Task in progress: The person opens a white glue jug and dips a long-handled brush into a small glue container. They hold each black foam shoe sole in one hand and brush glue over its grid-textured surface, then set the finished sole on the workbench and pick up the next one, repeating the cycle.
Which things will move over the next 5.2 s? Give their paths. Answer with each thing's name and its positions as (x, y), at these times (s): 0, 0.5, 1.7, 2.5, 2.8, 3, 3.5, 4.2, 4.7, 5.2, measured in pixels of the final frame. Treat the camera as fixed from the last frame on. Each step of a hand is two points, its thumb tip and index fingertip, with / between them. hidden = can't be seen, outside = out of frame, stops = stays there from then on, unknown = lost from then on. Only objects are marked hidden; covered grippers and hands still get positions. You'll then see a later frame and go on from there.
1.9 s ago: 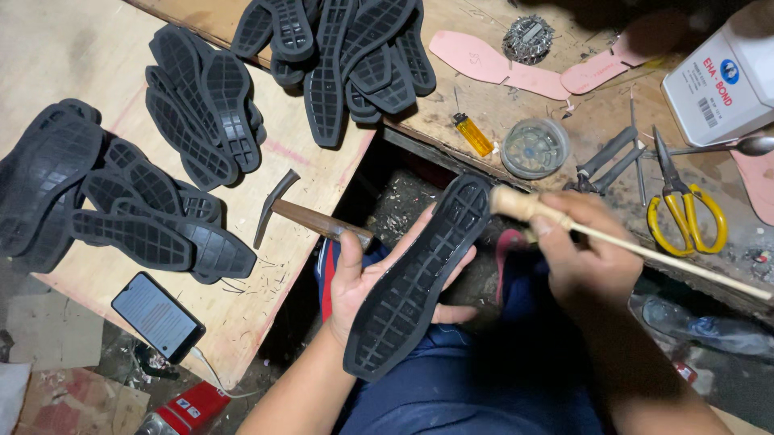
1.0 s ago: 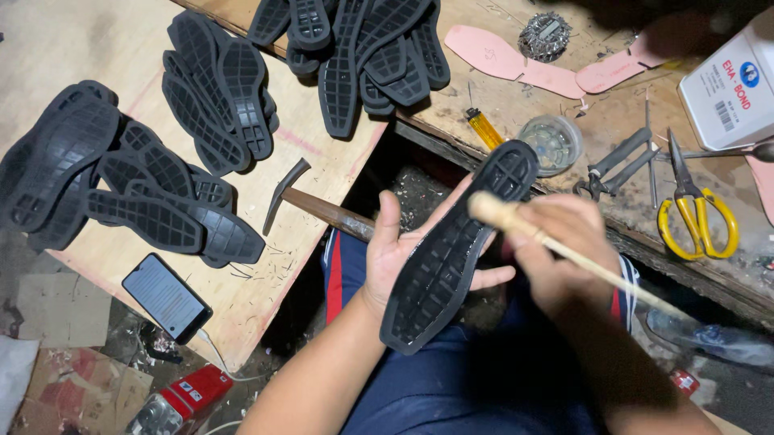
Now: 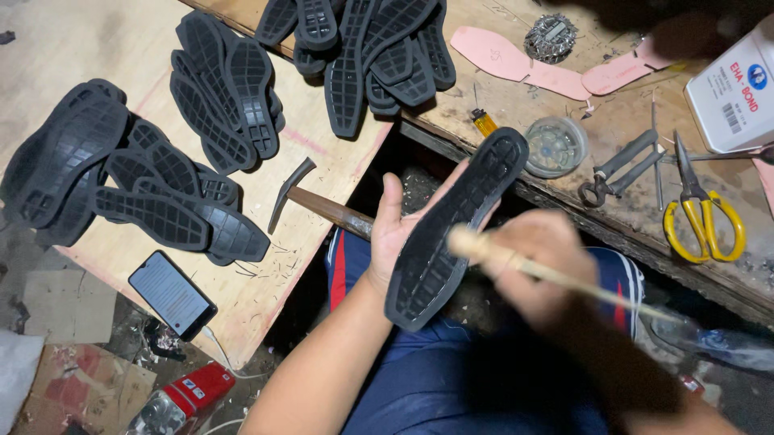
long-handled wooden glue brush: (550, 275) (524, 288) (492, 337) (493, 342) (516, 315) (551, 273) (562, 296) (604, 261) (523, 350) (556, 271)
black grid-textured shoe sole: (453, 230) (455, 200) (439, 194) (426, 188) (423, 194) (431, 211) (442, 243) (453, 269) stops
left hand: (384, 174)/(475, 163) (380, 152)/(472, 137) (376, 149)/(453, 125) (356, 151)/(438, 121) (351, 159)/(440, 134) (355, 171)/(445, 146) (360, 193)/(461, 176) (369, 209)/(482, 208) (376, 202)/(476, 194) (403, 203)/(478, 198)
right hand: (486, 257)/(489, 241) (449, 291)/(454, 279) (439, 315)/(433, 294) (441, 318)/(439, 299) (466, 303)/(464, 283) (483, 271)/(492, 252) (504, 296)/(504, 273) (559, 260)/(553, 237) (465, 334)/(466, 314) (494, 252)/(500, 232)

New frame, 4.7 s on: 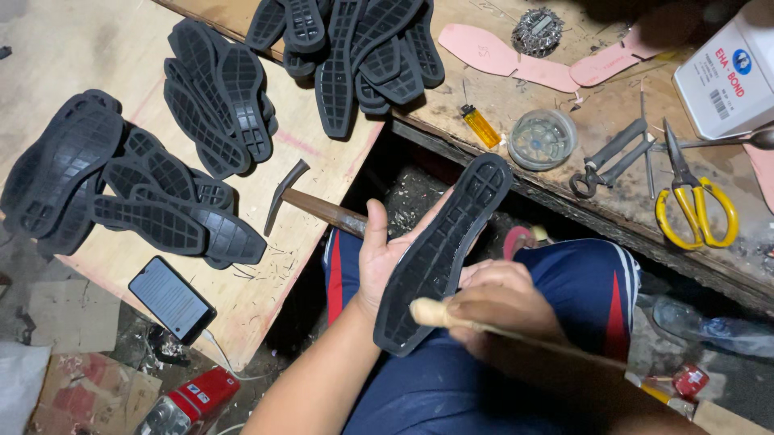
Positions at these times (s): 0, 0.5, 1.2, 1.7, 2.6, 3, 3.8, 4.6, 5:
long-handled wooden glue brush: (514, 336) (544, 257) (602, 255) (589, 251) (578, 258) (575, 257) (574, 257) (635, 163) (579, 138)
black grid-textured shoe sole: (439, 254) (444, 254) (385, 193) outside outside outside outside stops
black grid-textured shoe sole: (301, 10) (301, 10) (301, 10) (301, 10) (301, 10) (301, 10) (301, 10) (286, 191) (376, 303)
left hand: (366, 197)/(464, 186) (393, 197)/(467, 190) (325, 160)/(384, 132) outside (463, 16)/outside outside (471, 49)/(456, 26) (186, 174)/(241, 148) (358, 264)/(391, 241)
right hand: (458, 322)/(457, 303) (483, 242)/(489, 222) (588, 251)/(569, 240) (568, 256)/(557, 250) (561, 262)/(549, 253) (562, 261)/(548, 252) (560, 261)/(547, 253) (577, 164)/(583, 146) (543, 146)/(551, 133)

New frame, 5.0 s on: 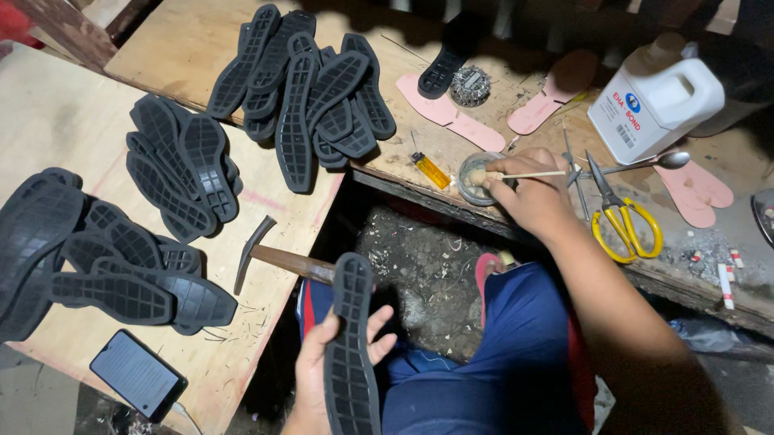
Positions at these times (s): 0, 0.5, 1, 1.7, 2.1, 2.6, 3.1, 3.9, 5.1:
long-handled wooden glue brush: (515, 176) (554, 205) (488, 286) (501, 264) (542, 276) (545, 258) (493, 326) (540, 204) (541, 258)
black grid-textured shoe sole: (351, 350) (388, 330) (400, 329) (394, 330) (384, 335) (382, 335) (388, 331) (386, 336) (394, 305)
left hand: (327, 314)/(358, 287) (376, 308)/(386, 241) (396, 318)/(403, 245) (381, 317)/(396, 245) (363, 319)/(399, 247) (364, 318)/(407, 247) (368, 304)/(410, 250) (366, 302)/(403, 263) (357, 302)/(415, 239)
right hand: (486, 186)/(491, 174) (507, 207)/(506, 191) (441, 276)/(451, 253) (460, 260)/(468, 238) (482, 268)/(487, 248) (495, 257)/(495, 242) (455, 320)/(461, 301) (488, 198)/(495, 185) (488, 253)/(491, 236)

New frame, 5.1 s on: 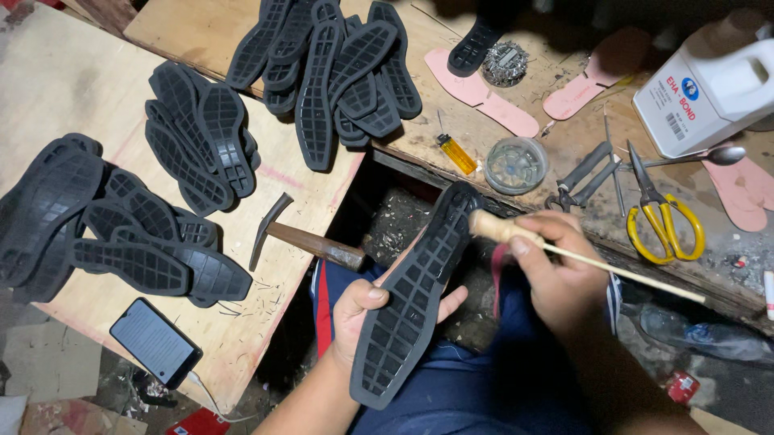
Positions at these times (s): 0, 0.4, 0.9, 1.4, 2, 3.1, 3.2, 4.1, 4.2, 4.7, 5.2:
long-handled wooden glue brush: (574, 256) (548, 280) (528, 331) (521, 318) (514, 356) (515, 330) (514, 325) (607, 165) (582, 158) (597, 157) (503, 314)
black grid-textured shoe sole: (412, 296) (415, 279) (422, 248) (432, 227) (431, 228) (453, 252) (453, 253) (407, 264) (396, 271) (405, 272) (431, 270)
left hand: (375, 292)/(439, 228) (377, 272)/(433, 221) (381, 242)/(436, 184) (394, 214)/(439, 153) (403, 210)/(440, 158) (433, 226)/(464, 184) (427, 219)/(462, 189) (300, 242)/(405, 184) (299, 233)/(403, 182) (326, 231)/(414, 192) (364, 222)/(442, 193)
right hand: (516, 247)/(520, 230) (488, 281)/(488, 262) (470, 329)/(471, 301) (469, 319)/(477, 302) (461, 334)/(461, 320) (457, 326)/(461, 308) (454, 317)/(457, 315) (546, 172)/(554, 159) (534, 166)/(544, 153) (547, 155)/(560, 141) (446, 302)/(454, 282)

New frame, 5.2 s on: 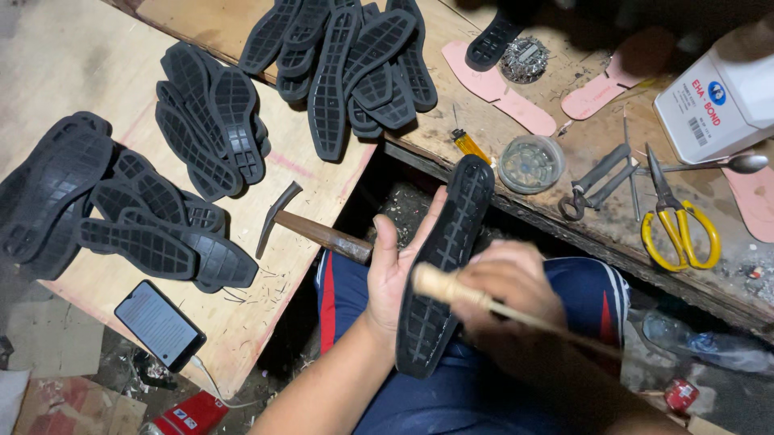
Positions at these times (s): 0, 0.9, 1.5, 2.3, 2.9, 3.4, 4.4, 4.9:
long-handled wooden glue brush: (514, 314) (504, 339) (506, 353) (505, 357) (522, 299) (483, 362) (615, 256) (618, 274)
black grid-textured shoe sole: (441, 266) (430, 243) (431, 212) (440, 214) (455, 245) (454, 254) (417, 302) (401, 300)
left hand: (376, 214)/(456, 189) (367, 195)/(427, 174) (347, 170)/(436, 133) (354, 173)/(450, 142) (374, 191)/(471, 175) (372, 197)/(472, 187) (353, 262)/(447, 233) (330, 261)/(426, 231)
right hand: (455, 300)/(465, 280) (442, 333)/(451, 308) (451, 346)/(460, 323) (467, 325)/(472, 309) (459, 288)/(469, 270) (435, 332)/(437, 320) (543, 227)/(559, 208) (545, 260)/(547, 242)

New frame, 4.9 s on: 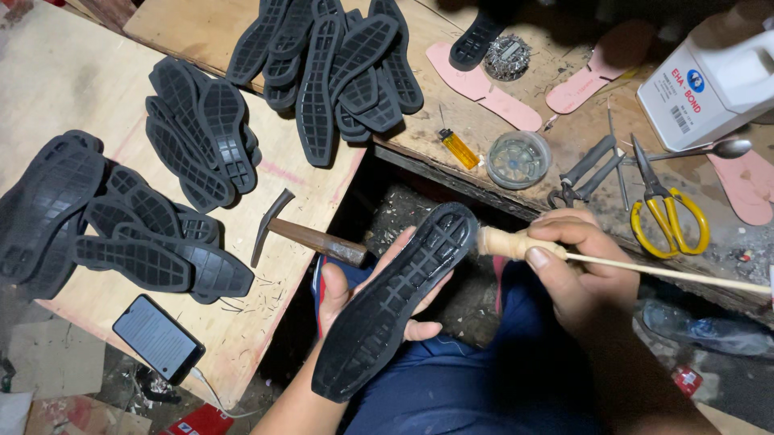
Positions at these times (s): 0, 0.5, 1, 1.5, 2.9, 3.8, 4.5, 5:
long-handled wooden glue brush: (605, 262) (598, 259) (542, 318) (550, 286) (529, 283) (599, 239) (501, 322) (510, 318)
black grid-textured shoe sole: (394, 300) (398, 301) (407, 291) (419, 263) (437, 240) (422, 285) (416, 265) (453, 246)
left hand: (321, 264)/(416, 231) (323, 258)/(424, 232) (333, 248)/(431, 217) (339, 217)/(438, 192) (364, 193)/(452, 170) (342, 235)/(449, 217) (367, 204)/(439, 193) (374, 199)/(464, 181)
right hand: (534, 253)/(535, 235) (540, 256)/(536, 237) (475, 314)/(480, 294) (486, 286)/(490, 263) (462, 278)/(469, 264) (534, 231)/(541, 216) (442, 306)/(446, 285) (450, 302)/(459, 284)

